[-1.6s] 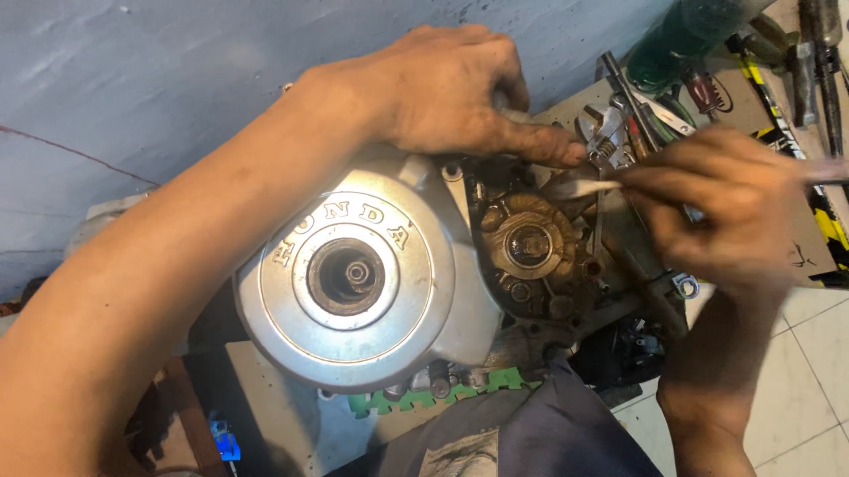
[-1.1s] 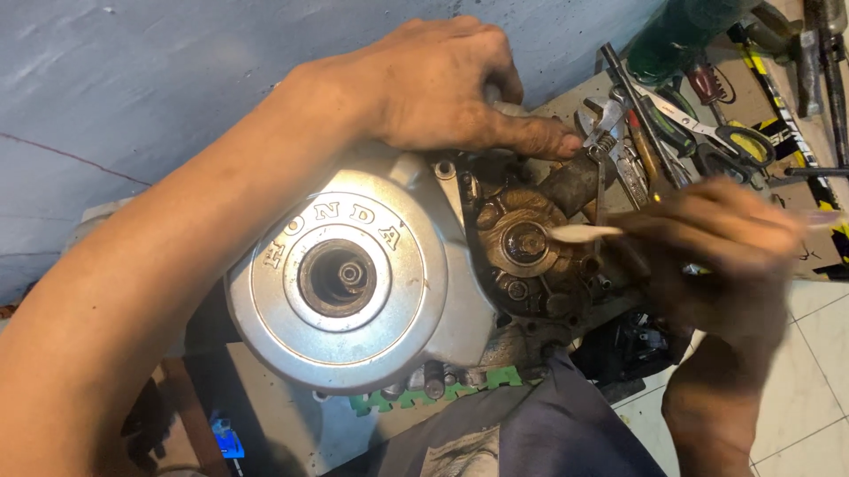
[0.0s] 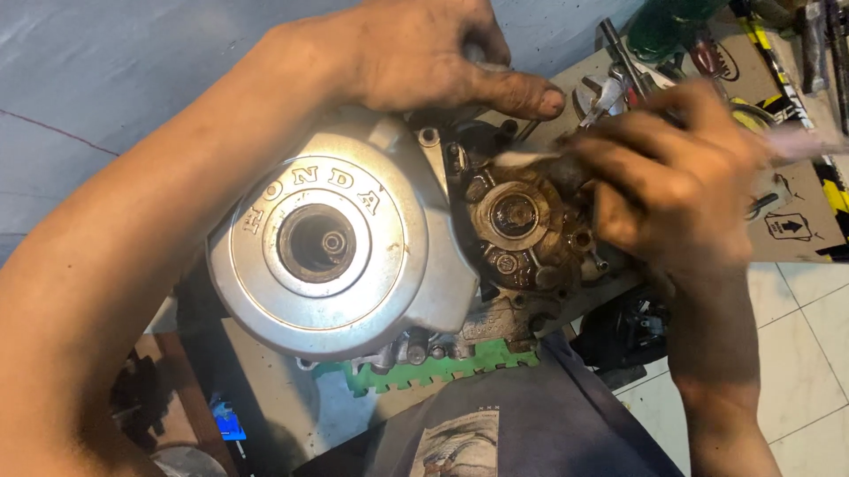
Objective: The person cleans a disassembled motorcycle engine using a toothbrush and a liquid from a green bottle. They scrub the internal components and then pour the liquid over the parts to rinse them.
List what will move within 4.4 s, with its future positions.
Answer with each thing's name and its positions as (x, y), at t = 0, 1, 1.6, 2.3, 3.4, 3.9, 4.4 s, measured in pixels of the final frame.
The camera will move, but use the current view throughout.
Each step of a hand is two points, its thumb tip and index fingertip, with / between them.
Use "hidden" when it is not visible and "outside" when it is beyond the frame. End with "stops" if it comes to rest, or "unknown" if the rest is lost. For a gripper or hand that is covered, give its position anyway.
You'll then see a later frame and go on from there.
toothbrush with white head and purple handle: (663, 148) (665, 277) (684, 259) (667, 277) (669, 284) (647, 269) (661, 253)
small greenish squeeze bottle with nozzle: (480, 56) (484, 62) (473, 57) (468, 66) (458, 57) (453, 56) (457, 69)
left hand: (546, 117)/(485, 77) (554, 128)/(498, 90) (537, 118)/(491, 74) (529, 124)/(474, 69) (516, 112)/(467, 68) (519, 113)/(470, 66) (516, 120)/(470, 74)
right hand: (591, 174)/(565, 161) (610, 299)/(565, 260) (615, 296)/(608, 245) (618, 300)/(581, 270) (635, 280)/(647, 263) (612, 270)/(608, 251) (615, 254)/(607, 249)

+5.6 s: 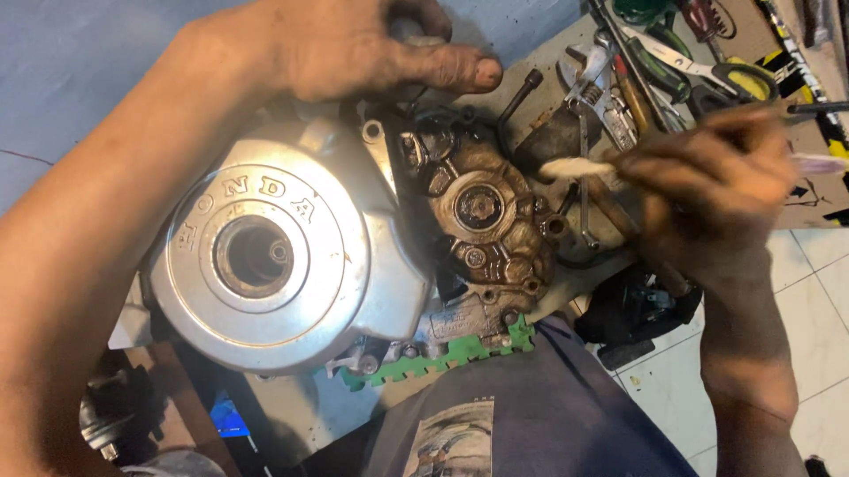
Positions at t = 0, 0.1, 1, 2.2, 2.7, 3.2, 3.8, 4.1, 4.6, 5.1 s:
toothbrush with white head and purple handle: (692, 166) (668, 188) (635, 157) (641, 205) (641, 203) (643, 181) (622, 233) (604, 270) (586, 252) (582, 270)
left hand: (488, 92)/(442, 48) (482, 94)/(430, 41) (478, 90)/(434, 33) (459, 109)/(424, 54) (457, 102)/(418, 51) (468, 92)/(426, 42) (465, 87)/(428, 40) (460, 94)/(427, 42) (463, 88)/(419, 38) (468, 83)/(427, 28)
right hand: (619, 174)/(614, 181) (614, 197)/(607, 204) (595, 158)/(599, 156) (605, 205)/(610, 197) (605, 204)/(609, 201) (606, 182)/(604, 169) (588, 226)/(592, 220) (563, 246)/(567, 234) (563, 238)/(567, 230) (576, 274)/(588, 261)

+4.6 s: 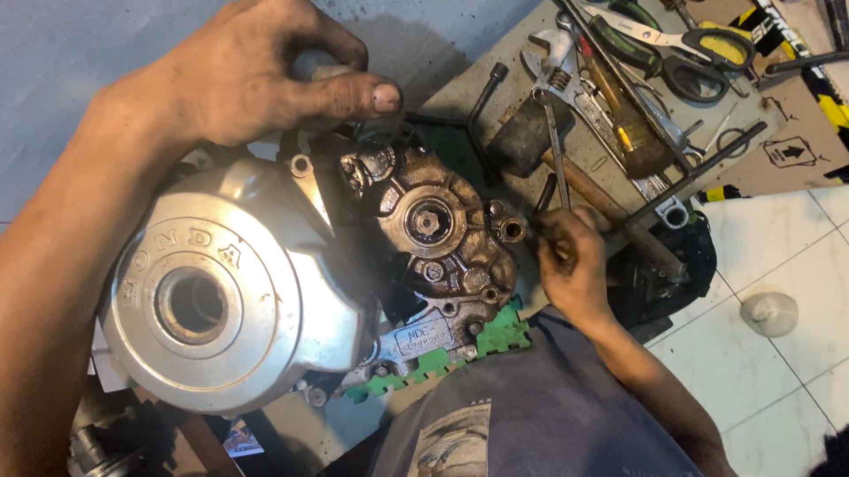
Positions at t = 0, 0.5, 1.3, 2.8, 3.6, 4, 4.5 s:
toothbrush with white head and purple handle: (564, 245) (556, 266) (632, 222) (566, 298) (575, 272) (586, 276) (606, 246)
left hand: (382, 109)/(346, 61) (383, 104)/(348, 51) (393, 108)/(358, 102) (384, 109)/(347, 58) (381, 125)/(345, 67) (380, 128)/(342, 71) (383, 123)/(340, 64)
right hand: (538, 234)/(542, 225) (550, 271)/(562, 255) (580, 203)/(582, 208) (548, 283)/(556, 284) (556, 274)/(558, 277) (568, 273)/(566, 272) (579, 234)/(584, 236)

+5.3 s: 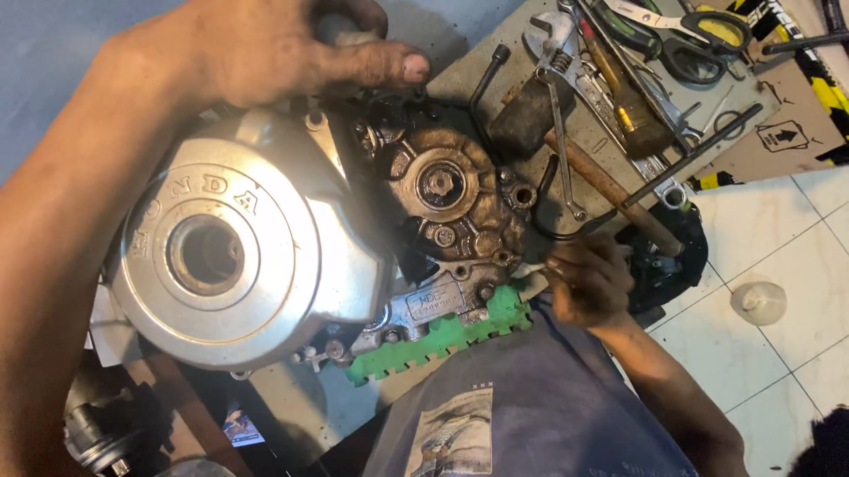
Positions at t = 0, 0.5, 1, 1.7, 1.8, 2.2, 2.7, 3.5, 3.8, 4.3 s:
toothbrush with white head and purple handle: (570, 269) (577, 283) (642, 272) (580, 285) (642, 267) (610, 280) (646, 266) (586, 276) (591, 227) (605, 186)
small greenish squeeze bottle with nozzle: (341, 32) (359, 35) (355, 33) (355, 38) (357, 37) (355, 43) (355, 33) (373, 35) (369, 31) hidden
left hand: (413, 80)/(387, 6) (430, 81)/(399, 45) (418, 74)/(408, 52) (431, 86)/(401, 52) (430, 86)/(381, 64) (426, 86)/(386, 54) (426, 75)/(387, 28) (435, 71)/(428, 45) (427, 61)/(427, 42) (434, 64)/(437, 46)
right hand: (552, 265)/(558, 271) (552, 278)/(563, 284) (596, 304)/(576, 288) (561, 297)/(543, 290) (587, 283)/(580, 271) (573, 311)/(555, 283) (598, 286)/(578, 266) (556, 306)/(520, 282) (537, 302)/(520, 278) (554, 244)/(529, 214)

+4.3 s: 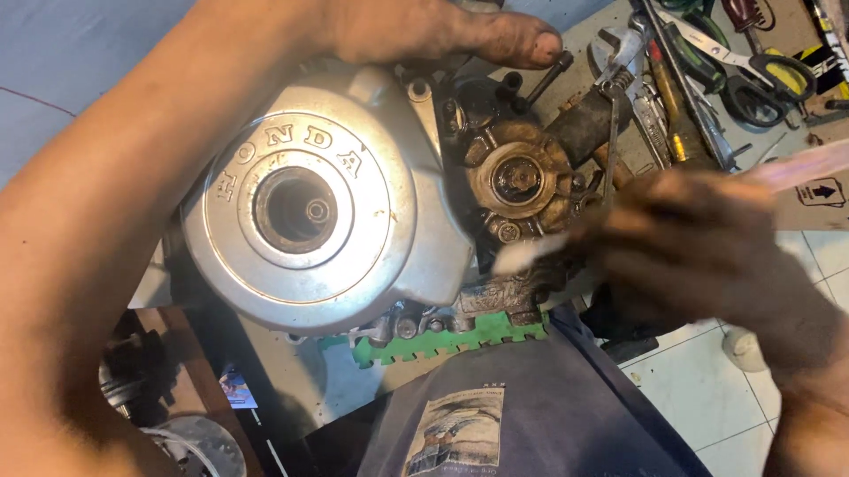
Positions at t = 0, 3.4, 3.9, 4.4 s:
toothbrush with white head and purple handle: (677, 209) (639, 219) (629, 220) (631, 195)
right hand: (606, 259)/(590, 225) (579, 265)/(569, 256) (581, 252)/(584, 248) (598, 236)/(584, 220)

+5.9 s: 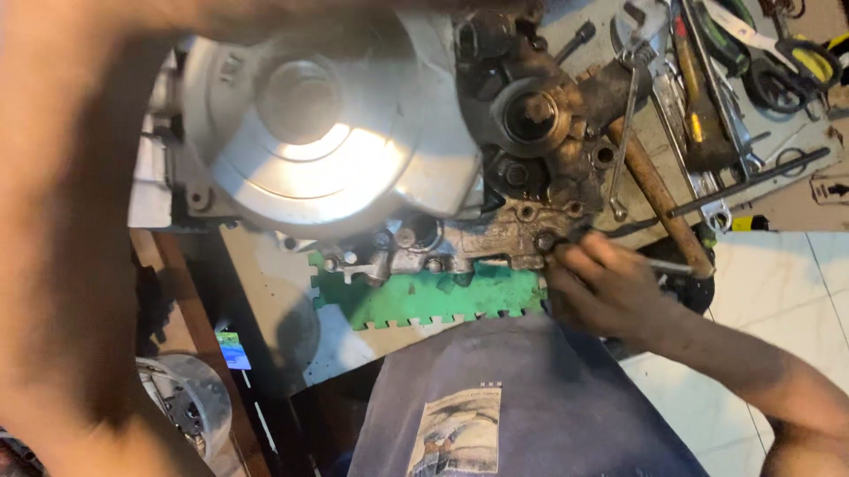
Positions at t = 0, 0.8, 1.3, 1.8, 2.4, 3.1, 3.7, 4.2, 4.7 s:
toothbrush with white head and purple handle: (610, 258) (603, 256) (576, 282) (600, 282) (688, 313) (665, 232) (634, 150) hidden hidden
small greenish squeeze bottle with nozzle: hidden hidden (381, 365) (347, 376) (381, 352) (330, 344) (248, 360) (270, 295) (239, 258)
right hand: (558, 286)/(549, 265) (561, 286)/(555, 259) (546, 281)/(549, 282) (567, 285)/(575, 288) (634, 270)/(638, 264) (639, 224)/(652, 225) (604, 159)/(597, 135) (608, 147)/(613, 131) outside

